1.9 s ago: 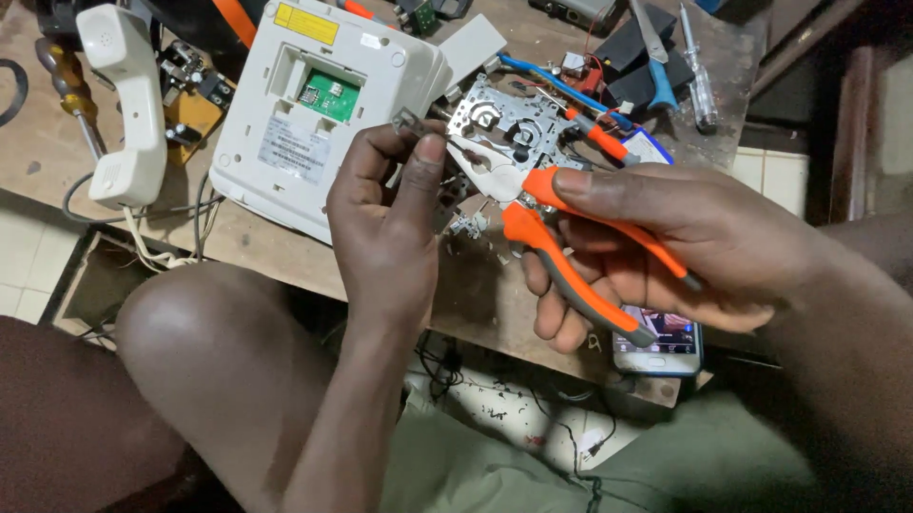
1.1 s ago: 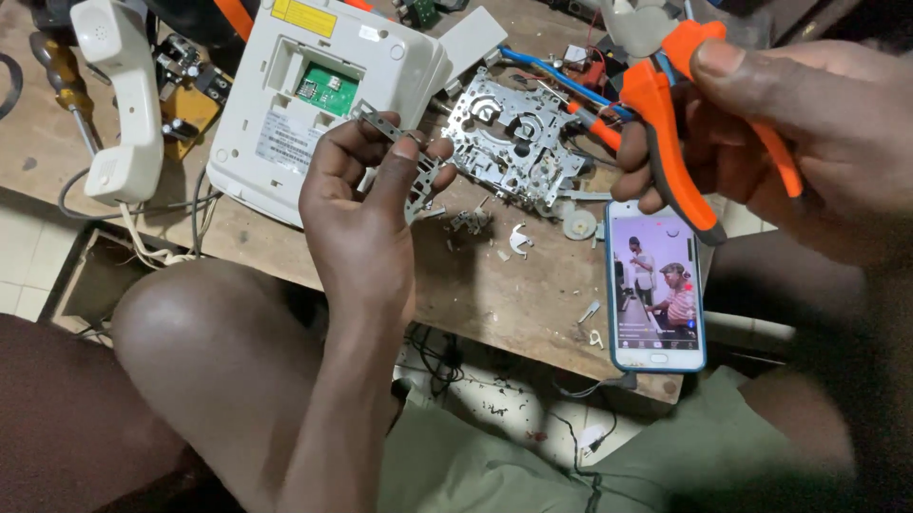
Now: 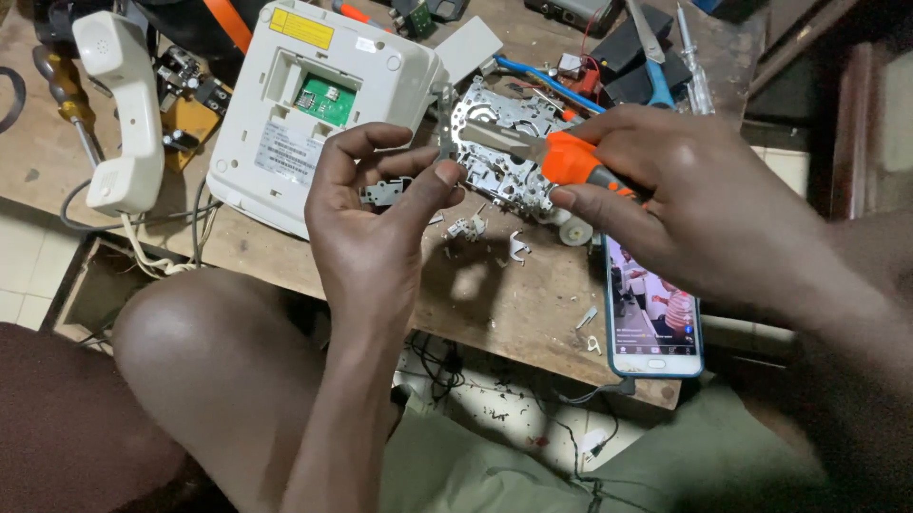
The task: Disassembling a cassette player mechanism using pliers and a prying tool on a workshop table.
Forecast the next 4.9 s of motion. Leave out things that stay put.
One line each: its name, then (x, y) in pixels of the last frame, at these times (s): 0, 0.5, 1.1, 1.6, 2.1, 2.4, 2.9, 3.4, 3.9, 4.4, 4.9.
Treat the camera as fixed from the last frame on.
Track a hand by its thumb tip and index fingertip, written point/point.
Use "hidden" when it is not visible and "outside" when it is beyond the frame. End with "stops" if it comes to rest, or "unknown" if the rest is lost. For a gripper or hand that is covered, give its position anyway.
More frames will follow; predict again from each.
orange-handled pliers: (568, 158) (558, 170) (560, 178) (588, 141) (585, 147) (581, 154) (580, 156) (578, 158) (581, 156) (561, 164) (562, 176)
L-shaped metal bracket: (444, 150) (450, 162) (454, 169) (428, 140) (402, 147) (410, 158) (435, 157) (435, 160) (447, 167) (451, 165) (434, 166)
left hand: (456, 166)/(404, 136) (462, 173)/(435, 146) (463, 182)/(432, 171) (433, 158)/(404, 122) (423, 158)/(403, 144) (427, 155)/(407, 145) (439, 154)/(433, 133) (435, 150)/(433, 140) (445, 149)/(445, 141) (462, 161)/(467, 149) (432, 157)/(453, 133)
right hand: (561, 197)/(571, 176) (551, 203)/(564, 190) (539, 212)/(556, 201) (567, 181)/(590, 159) (565, 182)/(598, 179) (566, 188)/(596, 183) (563, 188)/(584, 175) (561, 193)/(584, 176) (562, 193)/(576, 174) (549, 191)/(556, 186) (557, 186)/(558, 214)

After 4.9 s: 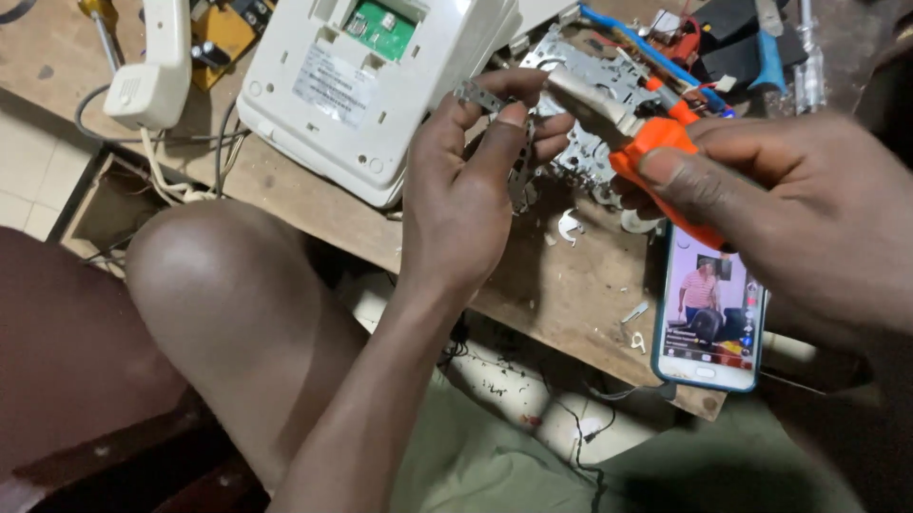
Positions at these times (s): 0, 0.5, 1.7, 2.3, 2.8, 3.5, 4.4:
orange-handled pliers: (652, 151) (639, 171) (610, 186) (606, 187) (601, 188) (598, 194) (595, 228)
L-shaped metal bracket: (514, 118) (497, 93) (492, 83) (496, 86) (488, 86) (490, 86) (460, 93)
left hand: (515, 106)/(543, 81) (515, 103)/(517, 65) (506, 92)/(523, 61) (511, 93)/(531, 59) (508, 89)/(528, 64) (508, 90)/(525, 62) (475, 121)/(517, 107)
right hand: (646, 163)/(635, 195) (655, 169)/(608, 193) (630, 170)/(566, 206) (626, 171)/(560, 214) (621, 176)/(555, 216) (616, 183)/(555, 226) (608, 196)/(628, 286)

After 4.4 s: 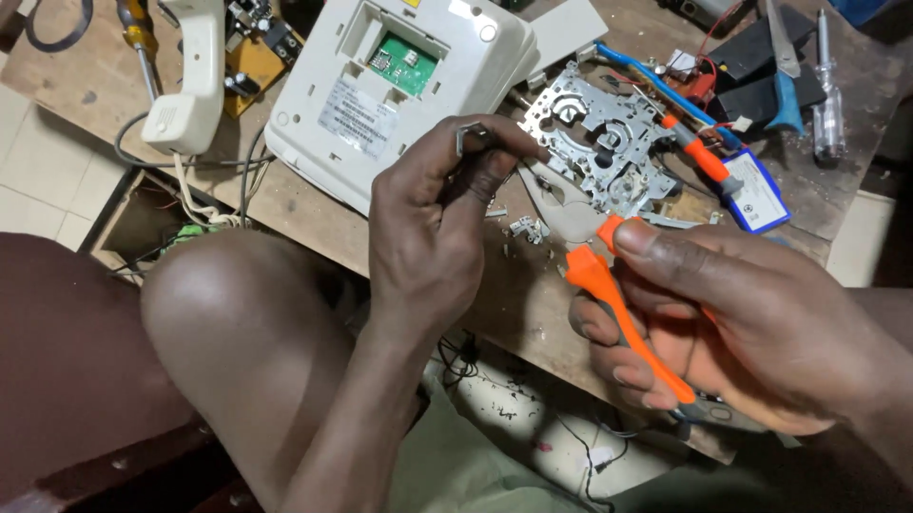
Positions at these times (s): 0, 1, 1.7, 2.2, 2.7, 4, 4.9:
orange-handled pliers: (608, 265) (642, 256) (633, 288) hidden hidden (635, 243) (759, 149)
L-shaped metal bracket: (478, 134) (496, 113) (491, 146) (470, 125) (489, 95) (497, 109) (467, 98)
left hand: (492, 160)/(533, 148) (520, 133)/(537, 118) (516, 177)/(525, 161) (484, 159)/(497, 145) (507, 129)/(529, 107) (516, 116)/(536, 101) (481, 108)/(501, 97)
right hand: (621, 234)/(640, 324) (673, 216)/(659, 321) (656, 253)/(642, 361) unknown

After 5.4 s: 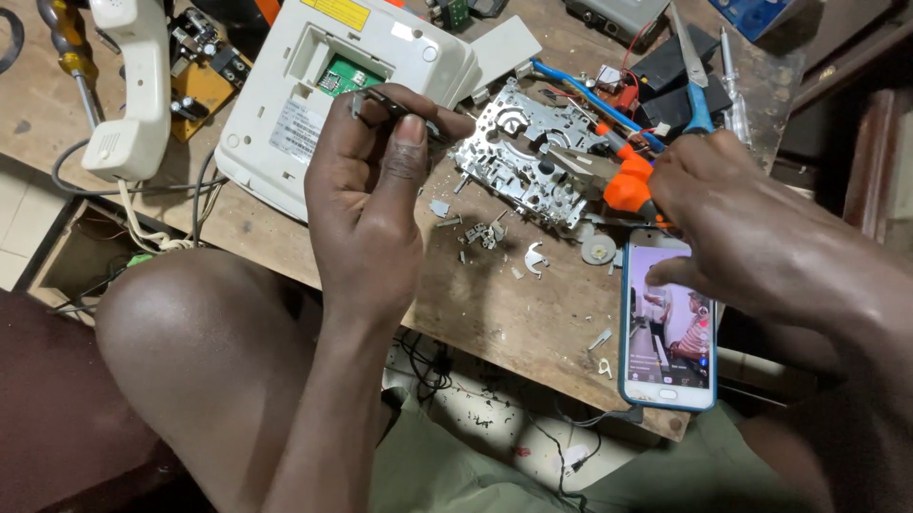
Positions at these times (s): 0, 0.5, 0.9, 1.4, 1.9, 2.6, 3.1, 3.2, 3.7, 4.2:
orange-handled pliers: (628, 185) (680, 124) (650, 156) (606, 178) (568, 223) (556, 225) (552, 226) (551, 226) (559, 214) (583, 207)
L-shaped metal bracket: (408, 114) (434, 126) (434, 126) (482, 146) (421, 138) (440, 149) (439, 150) (438, 150) (446, 151) (473, 136)
left hand: (413, 120)/(434, 112) (445, 127)/(449, 113) (441, 127)/(441, 114) (491, 157)/(491, 128) (449, 139)/(443, 116) (462, 143)/(468, 129) (462, 140)/(470, 130) (463, 141)/(470, 132) (471, 139)/(477, 118) (461, 168)/(484, 163)
right hand: (657, 291)/(668, 229) (673, 157)/(650, 143) (648, 164)/(621, 184) (576, 235)/(638, 246) (573, 235)/(558, 279) (567, 229)/(534, 280) (564, 227)/(530, 288) (563, 226)/(527, 283) (554, 225)/(562, 280) (579, 244)/(586, 214)

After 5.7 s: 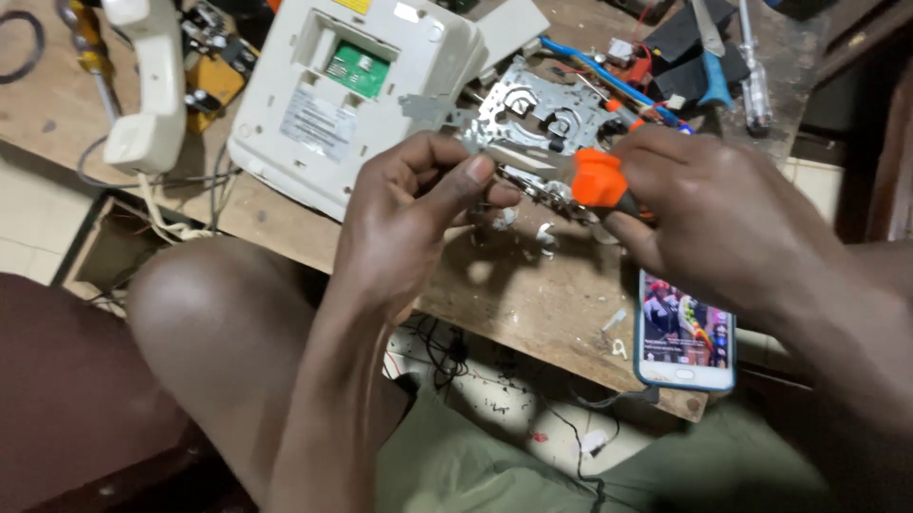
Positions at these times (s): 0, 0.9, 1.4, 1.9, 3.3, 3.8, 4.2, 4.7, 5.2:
orange-handled pliers: (595, 178) (596, 176) (596, 178) (588, 195) (590, 187) (584, 190) (569, 211) (570, 205) (690, 95)
L-shaped metal bracket: (459, 125) (461, 121) (465, 123) (464, 130) (433, 102) (448, 102) (446, 103) (466, 105) (499, 132)
left hand: (483, 170)/(487, 177) (483, 156)/(488, 161) (488, 164)/(496, 178) (487, 166)/(487, 188) (457, 139)/(463, 136) (471, 142)/(481, 146) (446, 130)/(479, 123) (473, 144)/(469, 105) (501, 161)/(488, 85)
right hand: (605, 232)/(610, 200) (600, 209)/(624, 194) (606, 219)/(625, 193) (600, 228)/(614, 223) (579, 205)/(556, 239) (578, 202)/(554, 253) (574, 212)/(541, 265) (577, 202)/(535, 251) (660, 147)/(641, 155)

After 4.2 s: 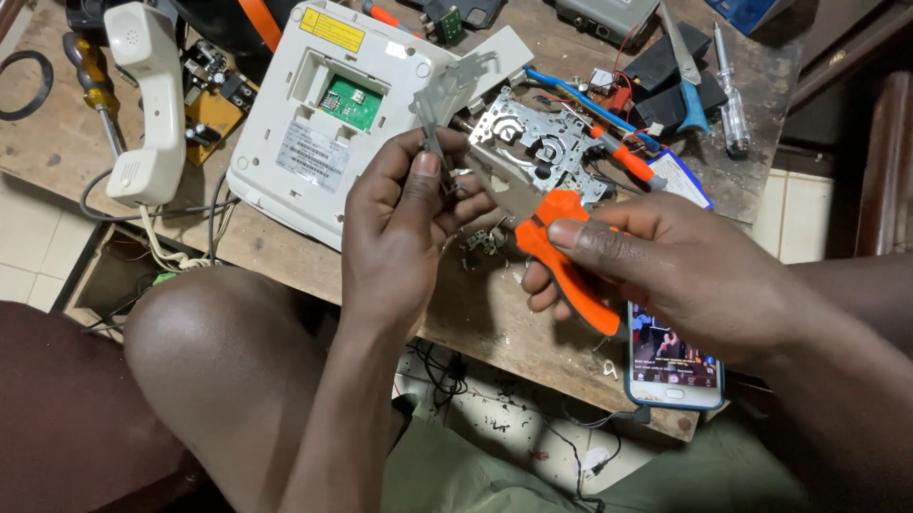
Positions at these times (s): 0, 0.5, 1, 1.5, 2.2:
orange-handled pliers: (552, 229) (552, 224) (661, 121) (696, 93) (591, 173)
L-shaped metal bracket: (431, 130) (451, 130) (483, 155) (550, 169) (514, 169)
left hand: (431, 155)/(463, 148) (457, 167)/(454, 129) (484, 183)/(472, 111) (530, 214)/(540, 144) (510, 181)/(505, 125)
right hand: (556, 231)/(527, 281) (558, 222)/(521, 268) (634, 170)/(618, 176) (624, 174)/(646, 154) (539, 229)/(552, 230)

